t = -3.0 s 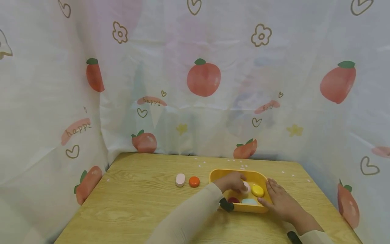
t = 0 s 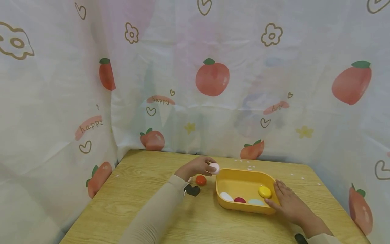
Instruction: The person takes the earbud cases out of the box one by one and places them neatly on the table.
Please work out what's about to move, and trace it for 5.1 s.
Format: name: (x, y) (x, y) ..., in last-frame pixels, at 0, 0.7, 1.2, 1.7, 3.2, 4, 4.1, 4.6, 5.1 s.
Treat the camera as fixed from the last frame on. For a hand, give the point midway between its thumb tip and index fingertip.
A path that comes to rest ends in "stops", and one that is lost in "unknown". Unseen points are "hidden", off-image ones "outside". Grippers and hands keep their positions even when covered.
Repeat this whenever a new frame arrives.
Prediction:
round pale pink earbud case: (214, 168) (199, 167) (192, 168) (184, 168) (172, 177) stops
left hand: (223, 168) (208, 166) (201, 167) (194, 168) (181, 175) (181, 176) (181, 176) (181, 175) (181, 166)

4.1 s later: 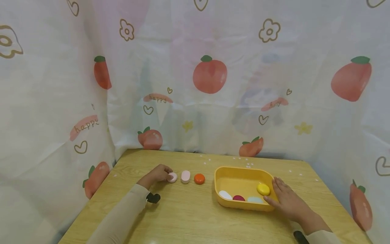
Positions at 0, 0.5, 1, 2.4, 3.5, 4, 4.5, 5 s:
left hand: (180, 175) (180, 174) (179, 165) (213, 163) (243, 169) (252, 174) (262, 177) (266, 185)

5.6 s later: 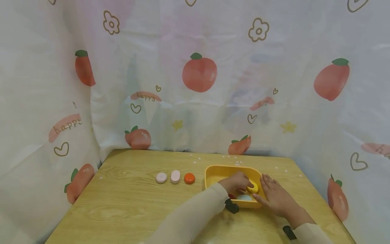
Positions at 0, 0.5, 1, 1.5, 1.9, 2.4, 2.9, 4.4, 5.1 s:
round yellow earbud case: (253, 188) (254, 187) (252, 186) (251, 184) (247, 184) (241, 182) (234, 178) (199, 173) (179, 171)

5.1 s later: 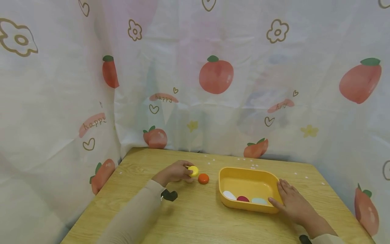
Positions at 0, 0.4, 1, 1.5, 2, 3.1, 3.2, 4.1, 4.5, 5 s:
round yellow earbud case: (193, 171) (183, 170) (170, 171) (163, 172) stops
left hand: (201, 169) (191, 168) (178, 169) (170, 170) (170, 170) (169, 172) (169, 172) (170, 165) (183, 163) (202, 164)

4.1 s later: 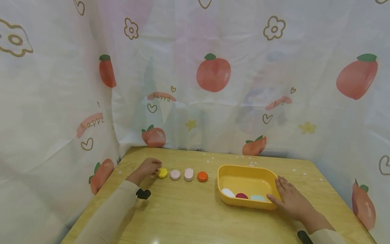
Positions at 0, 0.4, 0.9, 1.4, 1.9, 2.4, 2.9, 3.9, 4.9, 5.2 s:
oval white earbud case: (228, 193) (228, 193) (228, 193) (228, 193) (228, 193) (228, 193) (228, 193) (228, 193) (235, 196) (241, 196)
left hand: (169, 164) (182, 162) (201, 163) (218, 165) (232, 168) (239, 174) (244, 178) (248, 186) (248, 196) (248, 195)

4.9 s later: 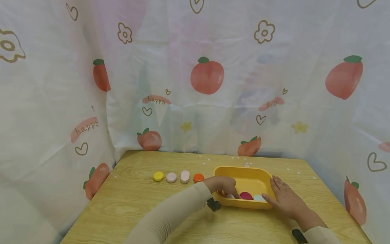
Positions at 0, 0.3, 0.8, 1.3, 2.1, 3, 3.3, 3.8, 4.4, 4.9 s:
oval white earbud case: (231, 197) (237, 197) (238, 195) (238, 191) (223, 180) (205, 190) (202, 193) (199, 196) stops
left hand: (243, 196) (243, 196) (245, 193) (246, 190) (233, 178) (215, 187) (212, 190) (209, 192) (208, 195) (207, 196)

